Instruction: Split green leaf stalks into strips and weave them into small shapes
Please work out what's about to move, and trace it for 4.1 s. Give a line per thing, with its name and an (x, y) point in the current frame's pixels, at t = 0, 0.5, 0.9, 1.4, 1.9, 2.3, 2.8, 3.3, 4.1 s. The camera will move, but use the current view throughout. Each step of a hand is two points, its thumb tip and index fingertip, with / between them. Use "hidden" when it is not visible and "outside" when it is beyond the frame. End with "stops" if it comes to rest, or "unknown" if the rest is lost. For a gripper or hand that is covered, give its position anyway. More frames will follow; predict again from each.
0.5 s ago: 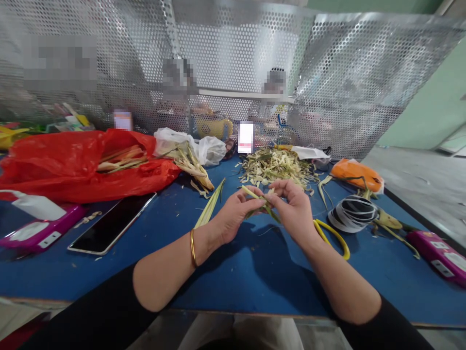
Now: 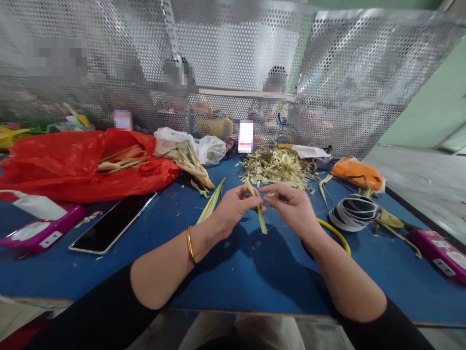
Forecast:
left hand: (264, 201)/(261, 198) (266, 201)/(264, 200) (264, 201)/(265, 208) (266, 204)/(262, 211) (268, 199)/(264, 209) (268, 197)/(263, 208) (265, 202)/(265, 207) (259, 201)/(260, 206) (263, 200)/(261, 207)
right hand: (264, 197)/(259, 193) (264, 203)/(264, 208) (269, 200)/(267, 208) (269, 202)/(268, 207) (272, 196)/(270, 201) (270, 197)/(269, 202) (268, 199)/(265, 204) (264, 201)/(261, 203) (264, 197)/(263, 201)

